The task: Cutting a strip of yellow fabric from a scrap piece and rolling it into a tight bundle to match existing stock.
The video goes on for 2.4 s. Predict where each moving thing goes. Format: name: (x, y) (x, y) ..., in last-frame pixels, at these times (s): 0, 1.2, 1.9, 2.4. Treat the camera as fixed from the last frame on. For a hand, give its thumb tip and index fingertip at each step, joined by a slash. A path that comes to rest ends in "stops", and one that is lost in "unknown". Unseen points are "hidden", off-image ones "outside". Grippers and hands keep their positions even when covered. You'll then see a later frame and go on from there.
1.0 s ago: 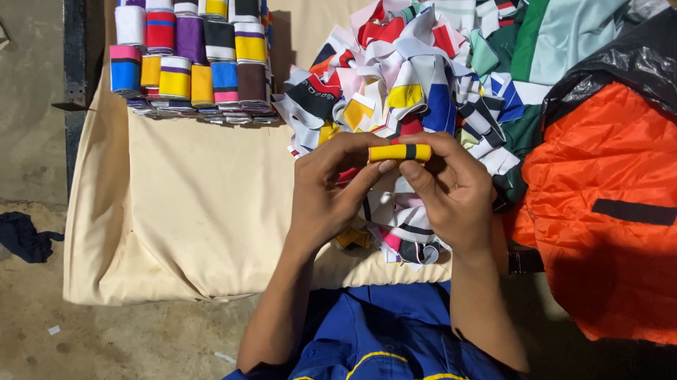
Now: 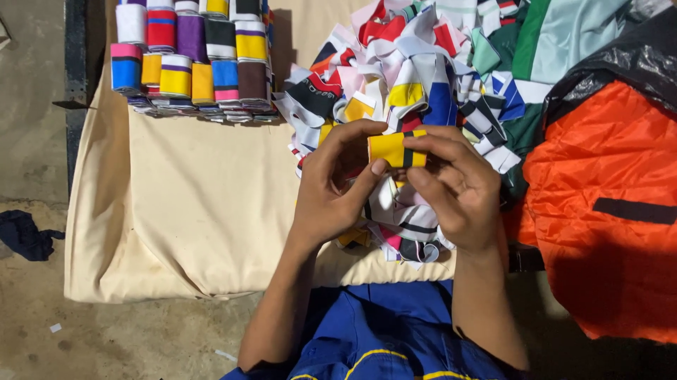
yellow fabric roll with black stripe: (397, 150) (127, 67) (135, 66) (138, 67)
left hand: (390, 161)/(386, 120) (119, 120)/(102, 102) (175, 118)/(145, 74) (284, 154)/(281, 136)
right hand: (418, 170)/(412, 141) (136, 49)/(141, 39) (154, 73)/(135, 57) (392, 114)/(384, 119)

